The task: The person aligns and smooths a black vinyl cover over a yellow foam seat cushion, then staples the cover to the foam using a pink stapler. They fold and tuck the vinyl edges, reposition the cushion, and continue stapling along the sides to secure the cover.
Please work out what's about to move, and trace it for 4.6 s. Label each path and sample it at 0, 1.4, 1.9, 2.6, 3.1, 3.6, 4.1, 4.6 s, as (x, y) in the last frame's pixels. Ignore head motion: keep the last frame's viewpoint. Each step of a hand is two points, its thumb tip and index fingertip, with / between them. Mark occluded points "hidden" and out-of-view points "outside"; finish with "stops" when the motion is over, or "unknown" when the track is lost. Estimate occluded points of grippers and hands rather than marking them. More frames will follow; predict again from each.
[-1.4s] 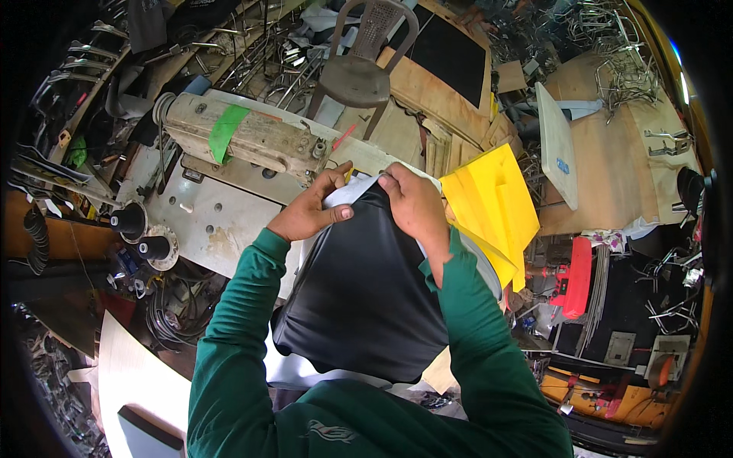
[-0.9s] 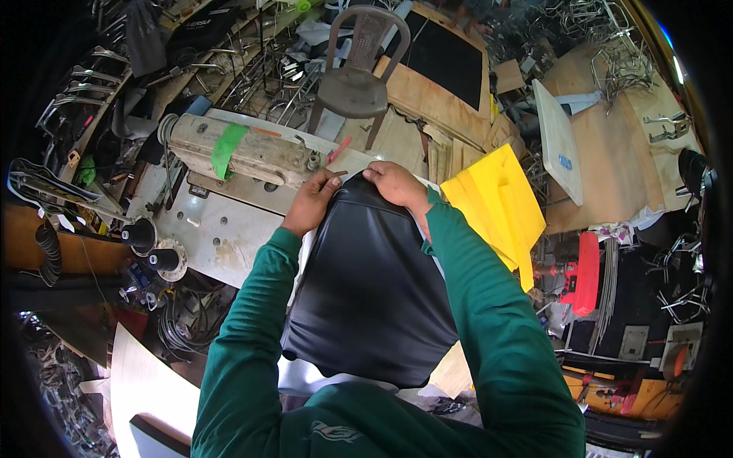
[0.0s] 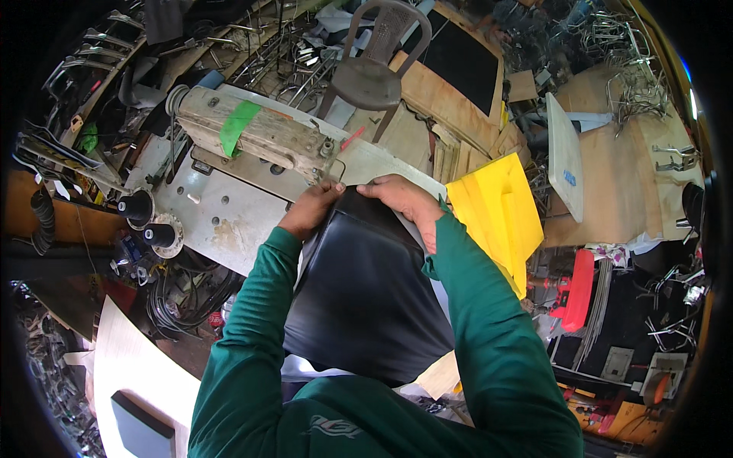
yellow foam seat cushion with black vinyl cover: (364, 292) (396, 311) (423, 297) (415, 281) (430, 284) (439, 298) (428, 283) (423, 287)
left hand: (340, 184)/(346, 194) (407, 174)/(420, 163) (475, 250)/(465, 260) (448, 229)/(436, 235) (462, 225)/(451, 229) (470, 265)/(488, 252) (483, 231)/(475, 238) (427, 278)/(448, 273)
right hand: (357, 187)/(363, 196) (469, 301)/(478, 293) (477, 276)/(483, 273) (479, 278)/(488, 269) (477, 265)/(488, 254) (467, 277)/(477, 276) (475, 254)/(481, 249) (479, 242)/(480, 243)

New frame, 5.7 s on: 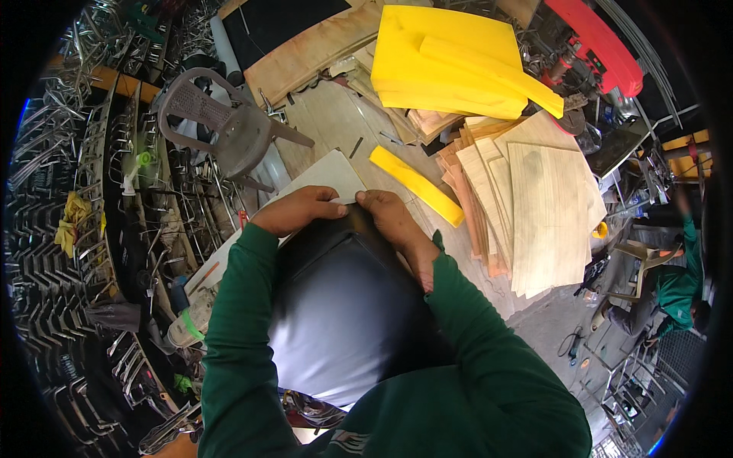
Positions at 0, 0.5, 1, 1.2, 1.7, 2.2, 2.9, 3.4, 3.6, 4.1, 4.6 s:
yellow foam seat cushion with black vinyl cover: (349, 307) (344, 314) (345, 313) (344, 311) (352, 313) (349, 341) (395, 341) (395, 313) (391, 321) (389, 354) (374, 344)
left hand: (345, 208)/(341, 214) (335, 227)/(336, 212) (333, 208)/(328, 207) (335, 197)/(328, 200) (342, 205)/(341, 204) (329, 305)/(309, 234) (359, 413)/(362, 387) (396, 407)/(398, 387) (399, 394)/(371, 393) (296, 354)/(289, 338) (262, 337)/(249, 326)
right hand: (357, 196)/(352, 209) (359, 209)/(363, 209) (355, 199)/(359, 198) (352, 194)/(356, 198) (354, 217)/(361, 222) (417, 331)/(419, 268) (350, 406)/(327, 376) (375, 406)/(352, 397) (448, 353)/(440, 330) (446, 310)/(480, 263) (386, 217)/(393, 184)

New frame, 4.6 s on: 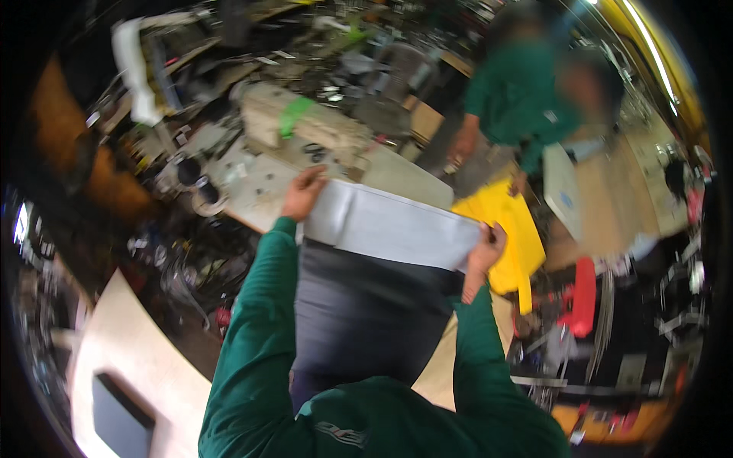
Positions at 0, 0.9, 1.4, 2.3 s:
yellow foam seat cushion with black vinyl cover: (376, 277) (396, 274) stops
left hand: (322, 181)/(324, 167) (460, 216)/(456, 229) (458, 209)/(457, 212) (446, 210)/(436, 211)
right hand: (478, 227)/(491, 222) (459, 241)/(463, 241) (460, 221)/(463, 219) (456, 228)/(453, 228)

